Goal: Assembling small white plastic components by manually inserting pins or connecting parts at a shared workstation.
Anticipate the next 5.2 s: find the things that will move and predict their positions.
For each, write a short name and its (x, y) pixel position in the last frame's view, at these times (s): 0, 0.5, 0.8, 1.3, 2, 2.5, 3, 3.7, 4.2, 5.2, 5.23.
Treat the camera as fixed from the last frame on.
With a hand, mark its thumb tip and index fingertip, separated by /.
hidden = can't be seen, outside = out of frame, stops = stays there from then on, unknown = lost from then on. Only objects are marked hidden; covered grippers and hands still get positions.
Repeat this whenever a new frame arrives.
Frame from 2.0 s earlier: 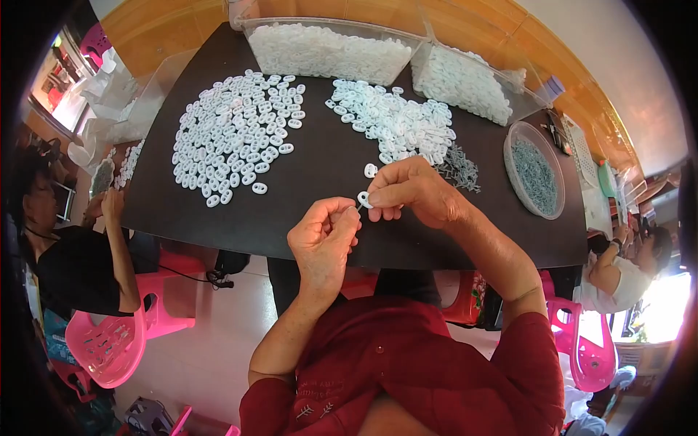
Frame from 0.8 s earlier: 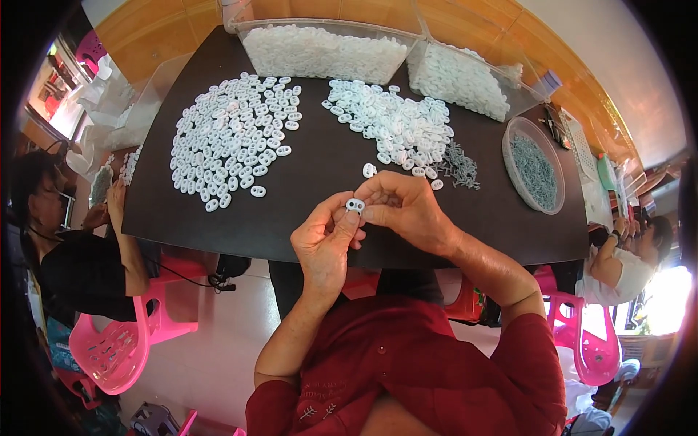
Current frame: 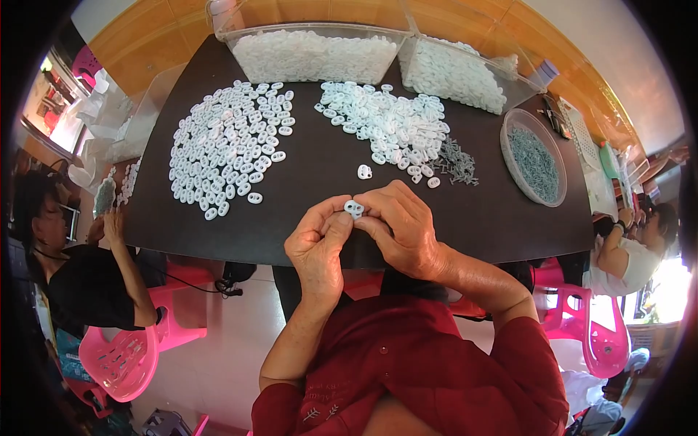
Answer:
white oval two-hole shell: (353, 207) (354, 210) (355, 212) (357, 212) (357, 217) (354, 223) (354, 227) (352, 231) (415, 154) hidden hidden
white plastic insert with spring: (356, 216) (356, 218) (357, 218) (359, 219) (358, 226) (357, 230) (356, 234) hidden hidden hidden hidden
left hand: (345, 214)/(346, 199) (346, 218)/(346, 201) (347, 219)/(343, 202) (351, 218)/(347, 196) (354, 227)/(350, 204) (348, 230)/(346, 213) (346, 234)/(347, 219) (344, 236)/(346, 221) (351, 192)/(357, 172) (346, 172)/(352, 154) (347, 173)/(352, 156)
right hand: (362, 215)/(359, 200) (361, 219)/(360, 204) (361, 218)/(361, 203) (362, 222)/(364, 198) (362, 225)/(366, 208) (357, 230)/(364, 214) (357, 232)/(362, 215) (358, 231)/(360, 218) (425, 161)/(425, 152) (376, 161)/(373, 156) (373, 166)/(371, 163)

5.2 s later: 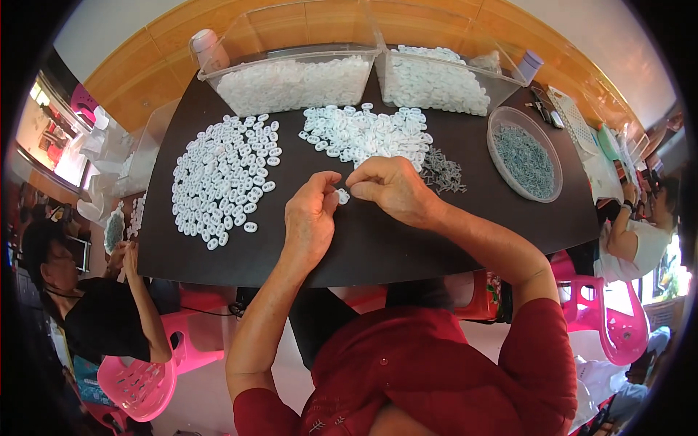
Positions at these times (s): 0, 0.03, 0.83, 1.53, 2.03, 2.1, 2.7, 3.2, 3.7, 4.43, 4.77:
white plastic ring insert: (346, 198) (346, 198) (360, 201) (366, 222) (363, 236) (362, 235) (362, 236) (360, 237) (359, 237) (354, 238) (349, 245)
left hand: (332, 194)/(336, 177) (333, 196)/(336, 178) (336, 217)/(346, 206) (361, 226)/(360, 211) (357, 238)/(358, 236) (354, 237)/(356, 235) (358, 237)/(357, 235) (356, 239)/(357, 236) (356, 238)/(356, 236) (357, 236)/(358, 233) (357, 242)/(358, 239)
right hand: (358, 182)/(355, 177) (356, 187)/(354, 183) (368, 202)/(370, 199) (374, 223)/(371, 228) (391, 226)/(390, 226) (414, 208)/(414, 204) (436, 191)/(435, 189) (426, 196)/(422, 191) (430, 199)/(431, 193) (374, 239)/(373, 227) (372, 241)/(370, 228)

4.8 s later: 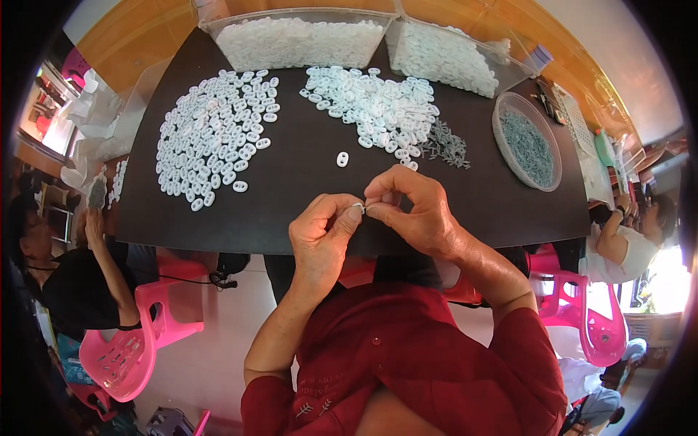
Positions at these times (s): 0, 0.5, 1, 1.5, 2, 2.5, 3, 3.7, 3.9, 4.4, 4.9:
white plastic ring insert: (358, 207) (359, 209) (351, 205) (350, 205) (348, 205) (348, 205) (349, 205) (345, 202) stops
small grey metal spring: (364, 208) (365, 210) (357, 204) (355, 204) (354, 203) (354, 203) (355, 203) (351, 201) stops
right hand: (373, 208)/(373, 194) (371, 212)/(372, 200) (365, 207)/(362, 193) (365, 202)/(366, 189) (362, 203)/(363, 190) (362, 202)/(364, 189) (363, 201)/(363, 190) (359, 199)/(358, 187) (360, 199)/(360, 187) (357, 201)/(359, 189) (359, 200)/(356, 192)

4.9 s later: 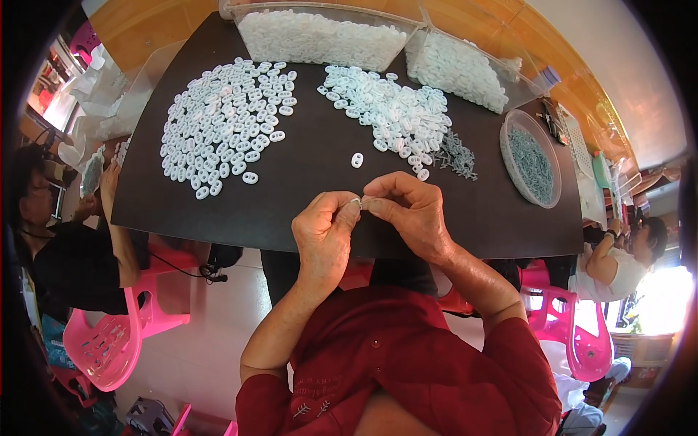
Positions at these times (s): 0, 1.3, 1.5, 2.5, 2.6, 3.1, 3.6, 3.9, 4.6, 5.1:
white oval two-hole shell: (357, 160) (360, 165) (360, 170) (361, 188) (363, 189) (373, 189) (364, 198) (361, 204) (351, 196) (349, 195)
white plastic ring insert: (357, 202) (344, 195) (342, 191) (351, 202) (353, 205) (351, 209) (348, 208) (349, 212) (347, 205) (345, 203)
small grey metal spring: (361, 201) (353, 192) (351, 188) (355, 197) (359, 199) (358, 203) (355, 204) (355, 209) hidden hidden
left hand: (358, 203)/(359, 202) (342, 194)/(346, 193) (342, 191)/(344, 187) (353, 203)/(353, 189) (356, 206)/(356, 191) (353, 211)/(352, 196) (351, 212)/(349, 190) (352, 215)/(350, 193) (349, 207)/(344, 184) (347, 202)/(345, 184)
right hand: (371, 202)/(368, 193) (369, 161)/(357, 158) (366, 168)/(357, 164) (368, 185)/(359, 180) (369, 186)/(360, 182) (374, 183)/(367, 178) (364, 191)/(360, 181) (362, 197)/(356, 187) (360, 197)/(355, 188) (356, 206)/(351, 192)

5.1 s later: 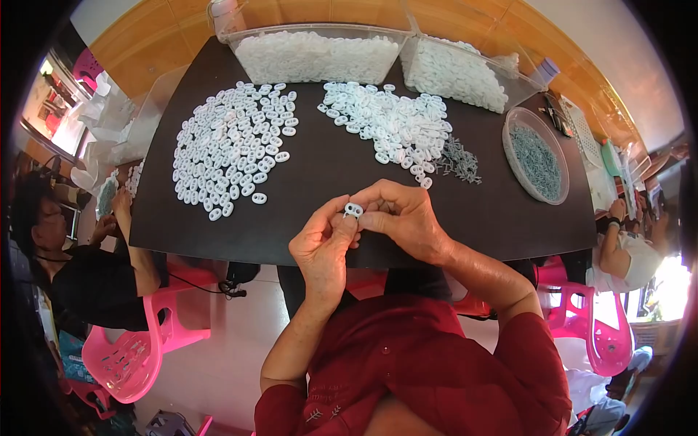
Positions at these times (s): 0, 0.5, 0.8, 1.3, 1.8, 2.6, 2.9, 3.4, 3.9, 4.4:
white oval two-hole shell: (353, 209) (359, 209) (360, 212) (356, 218) (348, 230) (350, 230) (352, 222) (464, 93) hidden hidden
white plastic ring insert: (350, 217) (360, 216) (361, 220) (357, 226) (350, 240) hidden hidden hidden hidden hidden
left hand: (352, 216)/(350, 199) (351, 214)/(350, 196) (351, 218)/(349, 199) (347, 225)/(348, 206) (333, 238)/(340, 219) (338, 229)/(343, 221) (337, 225)/(347, 212) (345, 206)/(342, 188) (371, 165)/(379, 156) (385, 189)/(402, 174)
right hand: (361, 219)/(356, 207) (365, 220)/(361, 199) (364, 226)/(361, 203) (359, 231)/(362, 207) (348, 243)/(354, 215) (353, 234)/(355, 219) (355, 229)/(359, 211) (466, 104)/(469, 89) (446, 103)/(444, 95) (428, 173)/(425, 170)

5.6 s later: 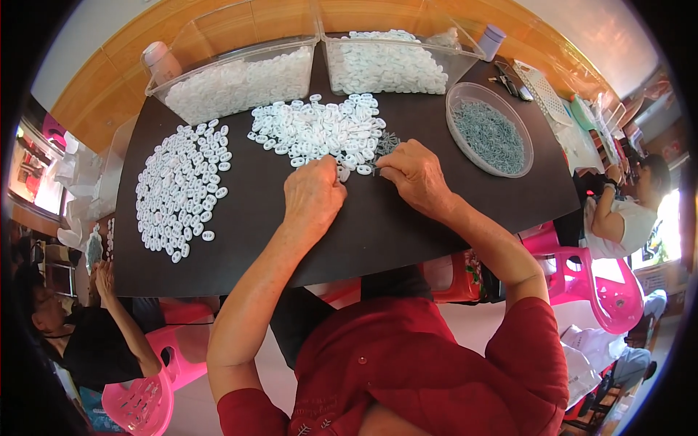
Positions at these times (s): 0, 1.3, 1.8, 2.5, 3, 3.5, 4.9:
white plastic ring insert: (342, 173) (321, 213) (327, 223) (318, 231) (306, 232) (294, 234) (295, 232)
small grey metal spring: hidden hidden hidden (320, 223) (302, 236) (307, 231) (301, 229)
left hand: (333, 185)/(329, 180) (318, 214)/(314, 211) (321, 219)/(320, 219) (315, 230)/(310, 218) (291, 225)/(295, 221) (296, 233)/(296, 224) (298, 234)/(299, 224)
right hand: (385, 169)/(384, 164) (378, 179)/(373, 181) (370, 182)/(369, 177) (330, 221)/(324, 215) (313, 235)/(306, 232) (314, 231)/(313, 216) (308, 230)/(306, 222)

